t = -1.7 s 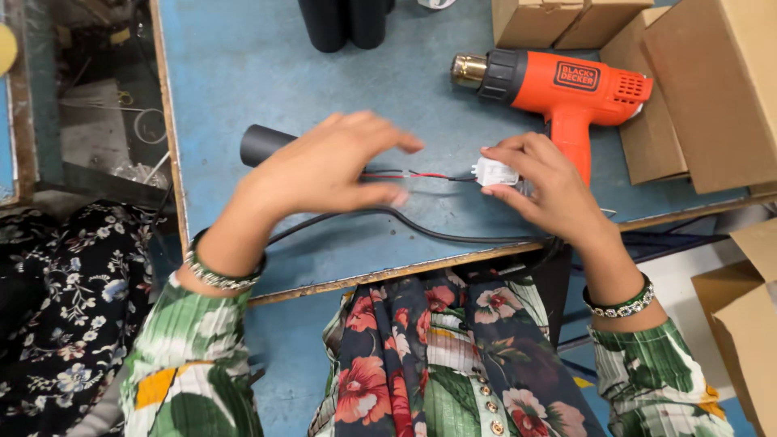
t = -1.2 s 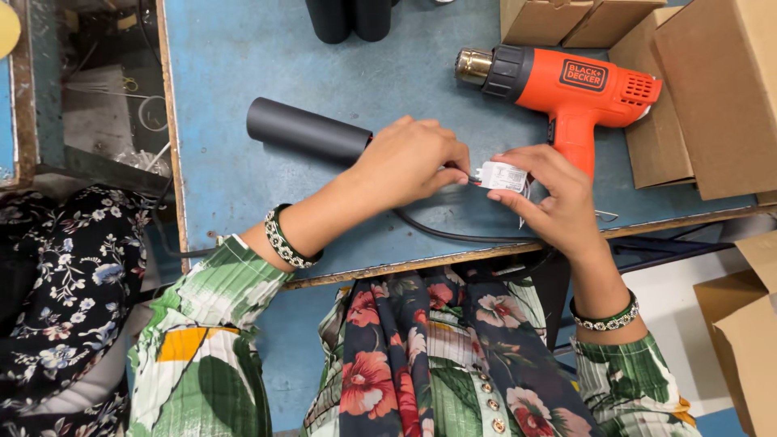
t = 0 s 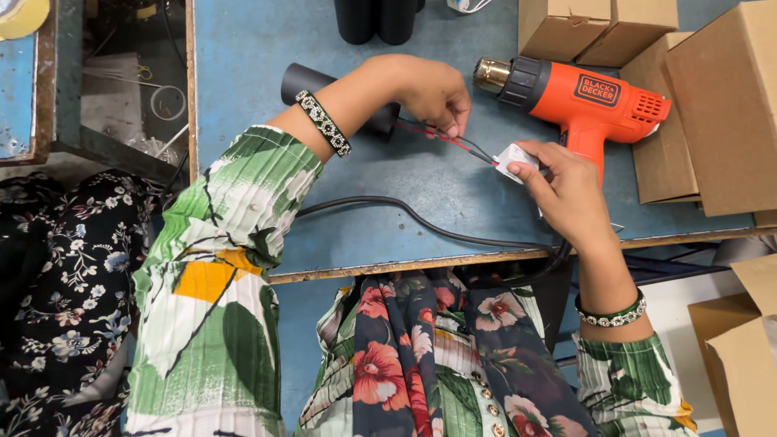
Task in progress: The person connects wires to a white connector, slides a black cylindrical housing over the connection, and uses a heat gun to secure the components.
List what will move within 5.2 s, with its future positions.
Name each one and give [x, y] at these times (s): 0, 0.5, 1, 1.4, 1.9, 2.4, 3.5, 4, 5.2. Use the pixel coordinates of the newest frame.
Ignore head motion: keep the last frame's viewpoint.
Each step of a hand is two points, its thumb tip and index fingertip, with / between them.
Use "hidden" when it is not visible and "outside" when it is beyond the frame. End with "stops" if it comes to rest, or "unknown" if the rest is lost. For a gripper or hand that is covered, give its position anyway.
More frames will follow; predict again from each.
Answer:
white connector with wires: [516, 163] [514, 168] [509, 171] [509, 173] [510, 175] [511, 176] [515, 179] [515, 178] hidden
left hand: [454, 136]/[454, 137] [446, 129]/[449, 132] [470, 175]/[463, 165] [474, 165]/[468, 160] [447, 158]/[443, 147] [425, 151]/[428, 124] [443, 154]/[460, 119] [440, 145]/[465, 121] [428, 130]/[430, 128]
right hand: [511, 167]/[518, 148] [509, 169]/[514, 153] [510, 161]/[502, 161] [511, 165]/[502, 163] [508, 167]/[505, 164] [508, 170]/[512, 160] [513, 168]/[501, 155] [515, 168]/[502, 155] [475, 166]/[480, 152]

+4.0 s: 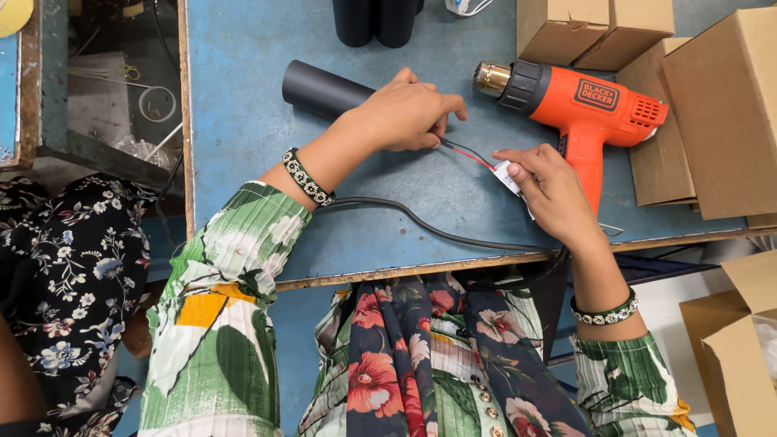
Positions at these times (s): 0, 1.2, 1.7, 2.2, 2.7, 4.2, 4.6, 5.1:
orange heat gun: [588, 103] [588, 103] [588, 103] [588, 103] [585, 105] [583, 189] [582, 178] [589, 163]
left hand: [435, 143]/[459, 120] [423, 128]/[425, 127] [426, 127]/[429, 126] [428, 128]/[430, 125] [413, 129]/[414, 118] [414, 115]/[409, 119] stops
right hand: [509, 166]/[496, 154] [470, 165]/[475, 150] [465, 155]/[470, 141] [602, 158]/[621, 158] [563, 161]/[569, 161] [577, 257]/[567, 223] [592, 253]/[580, 217] [610, 238]/[596, 205]

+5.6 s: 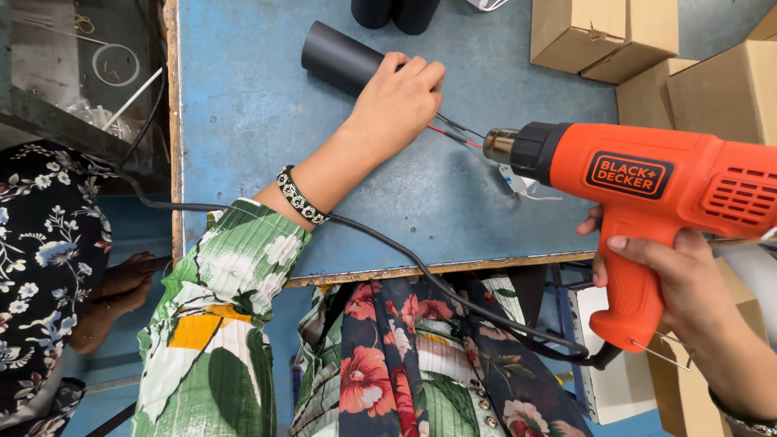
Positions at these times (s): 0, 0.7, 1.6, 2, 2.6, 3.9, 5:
orange heat gun: [631, 174] [623, 154] [607, 102] [624, 90] [639, 74] [637, 101] [616, 85]
left hand: [430, 99]/[425, 103] [427, 100]/[423, 102] [429, 98]/[425, 99] [429, 100]/[433, 96] [429, 94]/[441, 86] [421, 102]/[444, 75] [435, 105]/[445, 78]
right hand: [617, 245]/[602, 201] [618, 211]/[599, 187] [616, 160]/[597, 156] [635, 149]/[613, 144] [652, 132]/[625, 132] [651, 162]/[631, 153] [630, 151]/[618, 137]

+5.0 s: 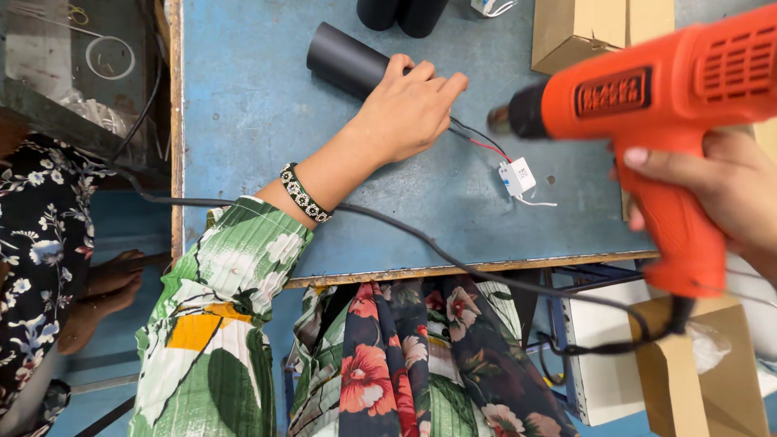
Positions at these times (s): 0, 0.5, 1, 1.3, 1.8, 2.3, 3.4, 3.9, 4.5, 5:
black cylindrical housing: [358, 67] [357, 67] [356, 66] [351, 67] [356, 62] [361, 62] outside outside outside outside
white connector with wires: [517, 177] [517, 177] [517, 177] [517, 177] [517, 177] [522, 169] [42, 6] outside outside outside
orange heat gun: [629, 97] [615, 109] [648, 132] [639, 144] [670, 168] [616, 170] [476, 147] [480, 148] [479, 161] [479, 161]
left hand: [445, 110]/[457, 84] [444, 112]/[454, 86] [443, 110]/[456, 84] [439, 109]/[451, 85] [411, 140]/[450, 80] [382, 111]/[409, 63] outside unknown
right hand: [639, 161]/[625, 148] [618, 178]/[604, 157] [626, 213]/[626, 175] [631, 213]/[613, 193] [629, 219]/[635, 186] [585, 213]/[593, 201] [479, 202]/[511, 142] [487, 210]/[513, 148] [506, 233]/[537, 173] [581, 270]/[613, 244]

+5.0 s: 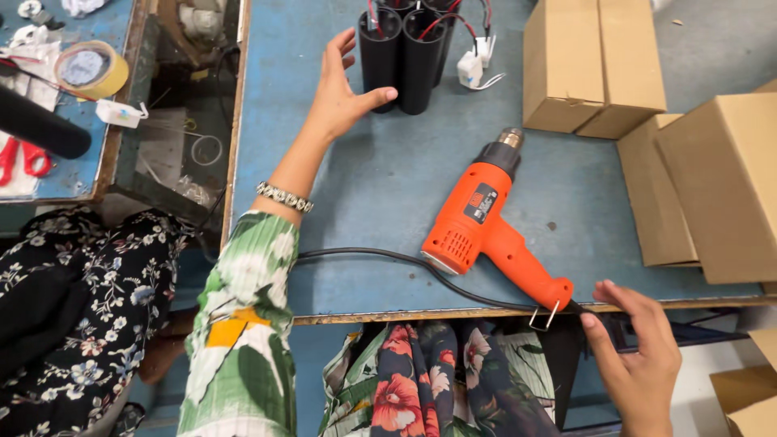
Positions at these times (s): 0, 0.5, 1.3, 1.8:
black cylindrical housing: [380, 61] [324, 144] [292, 183] [292, 183]
white connector with wires: hidden [345, 75] [325, 100] [410, 111]
left hand: [392, 93]/[352, 32] [326, 169]/[336, 119] [332, 93]/[300, 82] [402, 131]/[391, 94]
right hand: [586, 314]/[610, 285] [580, 306]/[596, 280] [569, 307]/[586, 287] [527, 303]/[544, 271]

